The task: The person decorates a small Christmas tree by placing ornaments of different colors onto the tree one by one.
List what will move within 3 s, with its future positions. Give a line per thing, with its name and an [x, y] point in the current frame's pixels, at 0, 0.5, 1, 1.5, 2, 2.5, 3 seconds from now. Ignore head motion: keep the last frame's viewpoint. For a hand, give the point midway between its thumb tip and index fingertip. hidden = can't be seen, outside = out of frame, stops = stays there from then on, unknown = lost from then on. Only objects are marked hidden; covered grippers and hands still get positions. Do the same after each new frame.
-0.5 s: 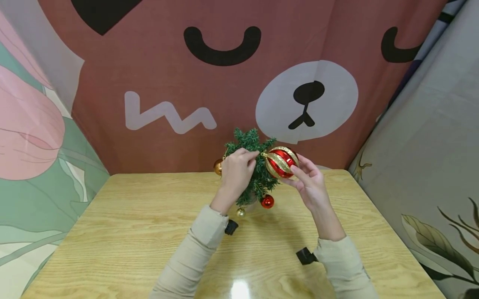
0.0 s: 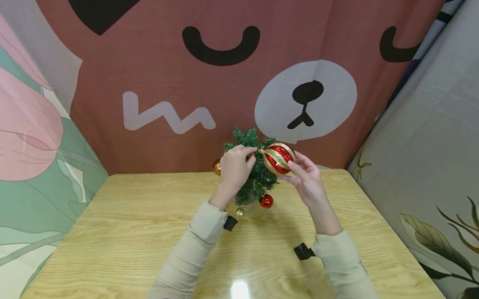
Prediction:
large red and gold striped ornament: [279, 159] [277, 160] [278, 165] [276, 173] [271, 177] [267, 180] [267, 179]
right hand: [292, 156] [290, 157] [290, 161] [287, 171] [280, 176] stops

